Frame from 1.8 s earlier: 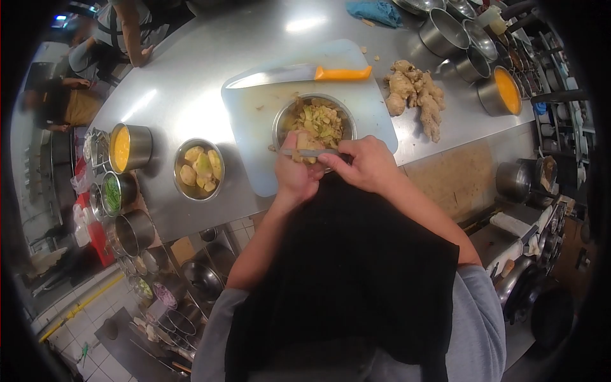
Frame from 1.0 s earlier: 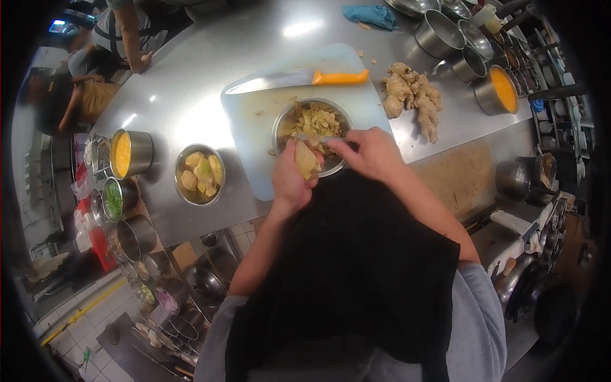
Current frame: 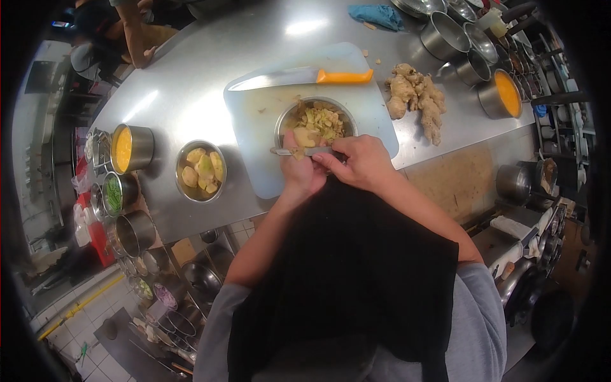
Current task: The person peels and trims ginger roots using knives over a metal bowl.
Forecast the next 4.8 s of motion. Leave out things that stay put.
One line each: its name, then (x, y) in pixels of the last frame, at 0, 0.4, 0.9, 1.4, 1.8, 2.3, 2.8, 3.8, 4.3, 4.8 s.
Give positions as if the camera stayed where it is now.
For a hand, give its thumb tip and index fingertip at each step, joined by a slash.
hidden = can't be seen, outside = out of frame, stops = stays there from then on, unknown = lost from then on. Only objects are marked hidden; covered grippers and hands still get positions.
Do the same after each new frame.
small paring knife: (311, 151) (341, 131) (328, 129) (320, 116) (323, 115) (323, 151) (324, 152) (322, 148) (335, 142) (338, 118)
mostly peeled ginger piece: (305, 139) (302, 154) (307, 147) (316, 139) (329, 147) (309, 141) (305, 144) (302, 140) (306, 143) (309, 147)
left hand: (284, 130)/(312, 127) (282, 142)/(306, 143) (284, 134)/(308, 135) (297, 131)/(311, 126) (334, 157)/(329, 136) (333, 159)/(316, 122) (336, 159)/(320, 132) (326, 149)/(315, 127) (330, 139)/(318, 125) (328, 160)/(315, 125)
right hand: (320, 159)/(337, 158) (343, 135)/(361, 147) (333, 139)/(352, 147) (335, 131)/(344, 148) (337, 130)/(340, 145) (336, 158)/(353, 160) (337, 161)/(356, 160) (331, 156)/(353, 157) (332, 147)/(351, 158) (353, 131)/(365, 134)

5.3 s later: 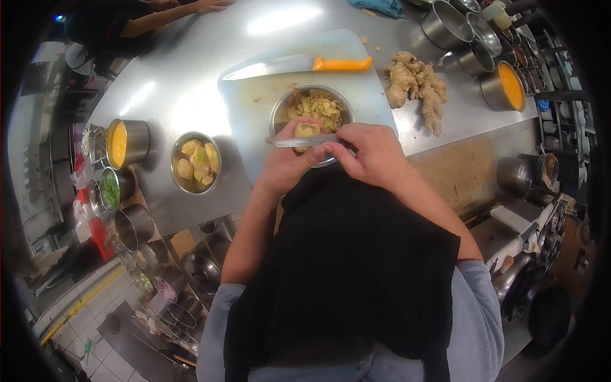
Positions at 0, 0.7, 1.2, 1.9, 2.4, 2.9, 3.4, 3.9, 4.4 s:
small paring knife: (315, 140) (319, 147) (336, 116) (330, 126) (315, 146) (323, 134) (324, 133) (315, 152) (333, 126)
mostly peeled ginger piece: (305, 134) (311, 147) (307, 139) (307, 144) (318, 136) (310, 146) (317, 149) (310, 141) (312, 147)
left hand: (328, 148)/(319, 126) (336, 159)/(325, 144) (330, 152)/(318, 130) (327, 155)/(319, 134) (337, 158)/(327, 127) (325, 159)/(319, 136) (327, 164)/(326, 147) (331, 155)/(319, 131) (324, 158)/(320, 137)
right hand: (329, 146)/(345, 146) (330, 152)/(345, 152) (346, 122)/(359, 133) (344, 133)/(357, 134) (329, 150)/(347, 149) (336, 139)/(354, 141) (334, 139)/(353, 143) (325, 157)/(349, 154) (336, 133)/(356, 139)

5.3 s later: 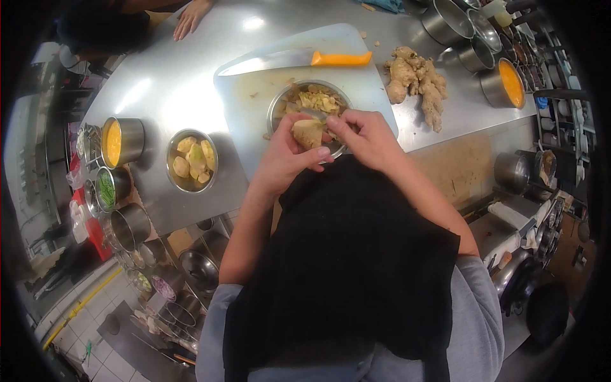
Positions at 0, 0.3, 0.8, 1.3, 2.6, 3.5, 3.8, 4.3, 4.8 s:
small paring knife: (321, 116) (323, 109) (310, 138) (316, 142) (315, 124) (328, 118) (317, 125) (312, 141) (311, 147)
left hand: (328, 148)/(313, 120) (328, 140)/(301, 116) (334, 144)/(314, 112) (336, 150)/(318, 118) (287, 119)/(313, 116) (285, 127)/(302, 123) (293, 124)/(312, 119) (296, 116)/(321, 118) (288, 117)/(312, 108)
right hand: (329, 121)/(339, 136) (329, 118)/(327, 136) (327, 143)/(344, 145) (330, 148)/(352, 145) (325, 131)/(344, 137) (339, 121)/(361, 134) (327, 130)/(350, 138) (323, 145)/(339, 149) (321, 155)/(341, 150)

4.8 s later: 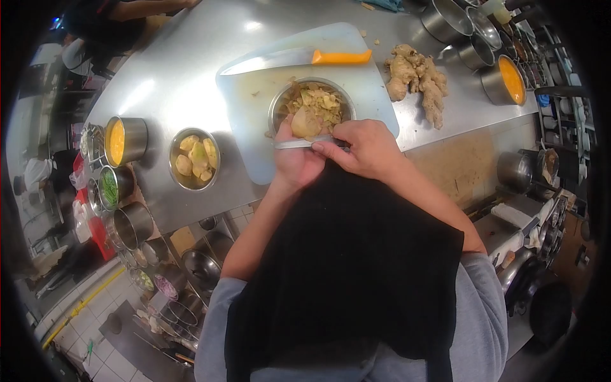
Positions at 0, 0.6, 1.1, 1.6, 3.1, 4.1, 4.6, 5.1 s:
small paring knife: (311, 142) (326, 114) (324, 117) (331, 104) (312, 127) (326, 104) (330, 102) (322, 116)
mostly peeled ginger piece: (305, 125) (304, 130) (303, 134) (304, 123) (305, 124) (300, 125) (179, 157) (185, 153)
left hand: (289, 114)/(312, 104) (287, 118)/(309, 117) (293, 122)/(311, 117) (284, 113)/(306, 108) (292, 112)/(313, 107) (297, 131)/(298, 110) (189, 158)/(172, 152) (297, 124)/(298, 126)
right hand: (321, 150)/(341, 145) (335, 124)/(353, 132) (333, 121)/(355, 129) (337, 111)/(356, 118) (321, 133)/(345, 136) (338, 111)/(354, 125) (344, 114)/(361, 126) (337, 130)/(344, 127)

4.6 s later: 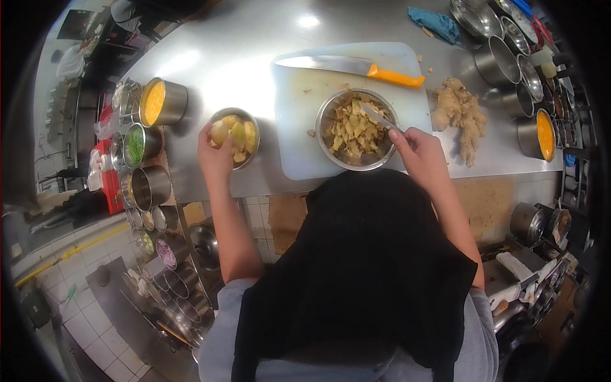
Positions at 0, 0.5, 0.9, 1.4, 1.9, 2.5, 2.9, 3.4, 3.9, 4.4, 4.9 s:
small paring knife: (381, 118) (371, 130) (387, 143) (441, 146) (476, 135) (487, 129) (446, 135) (431, 143) (414, 136) (413, 136) (409, 134)
knobbly unpeeled ginger root: (447, 103) (447, 103) (447, 103) (447, 103) (453, 103) (440, 106) (419, 122) (421, 121) stops
metal bowl of ginger peels: (357, 130) (357, 130) (357, 130) (358, 129) (341, 126) stops
left hand: (229, 136)/(212, 126) (347, 131)/(346, 134) (352, 127)/(348, 136) (352, 136)/(343, 122) (449, 147)/(448, 118) (436, 113)/(433, 111) (411, 137)/(398, 128) (411, 143)/(397, 134) (412, 143)/(399, 136) (412, 144)/(398, 139) (406, 141)/(393, 136)
right hand: (391, 134)/(403, 148) (382, 147)/(388, 146) (395, 159)/(401, 158) (442, 163)/(442, 165) (473, 149)/(461, 152) (489, 150)/(480, 154) (460, 153)/(460, 158) (445, 161)/(448, 161) (433, 160)/(433, 157) (434, 164)/(433, 161) (426, 164)/(427, 161)

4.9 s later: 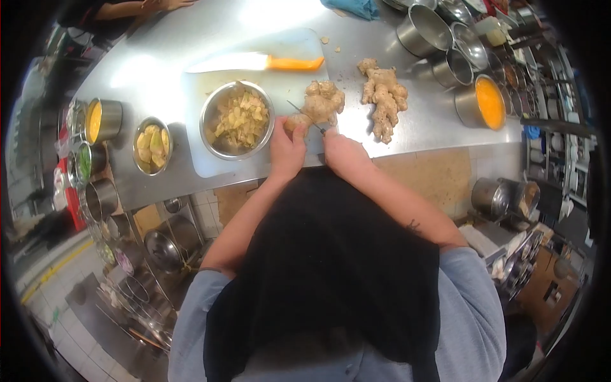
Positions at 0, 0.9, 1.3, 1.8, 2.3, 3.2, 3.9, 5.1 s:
small paring knife: (309, 117) (306, 117) (276, 93) (273, 108) (233, 152) (242, 140) (229, 148) (225, 148)
small unpeeled ginger knob: (297, 124) (296, 147) (225, 141) (239, 136) (234, 139) (236, 148) (231, 137) (230, 136)
left hand: (303, 126)/(292, 123) (303, 150)/(290, 134) (212, 139)/(229, 131) (239, 142)/(241, 122) (254, 154)/(248, 137) (255, 156)/(247, 134) (211, 131)/(238, 122) (210, 130)/(239, 122)
right hand: (331, 146)/(333, 142) (322, 139)/(329, 142) (270, 121)/(289, 121) (280, 123)/(300, 124) (250, 149)/(264, 143) (252, 142)/(275, 146) (237, 149)/(259, 150) (232, 151)/(255, 146)

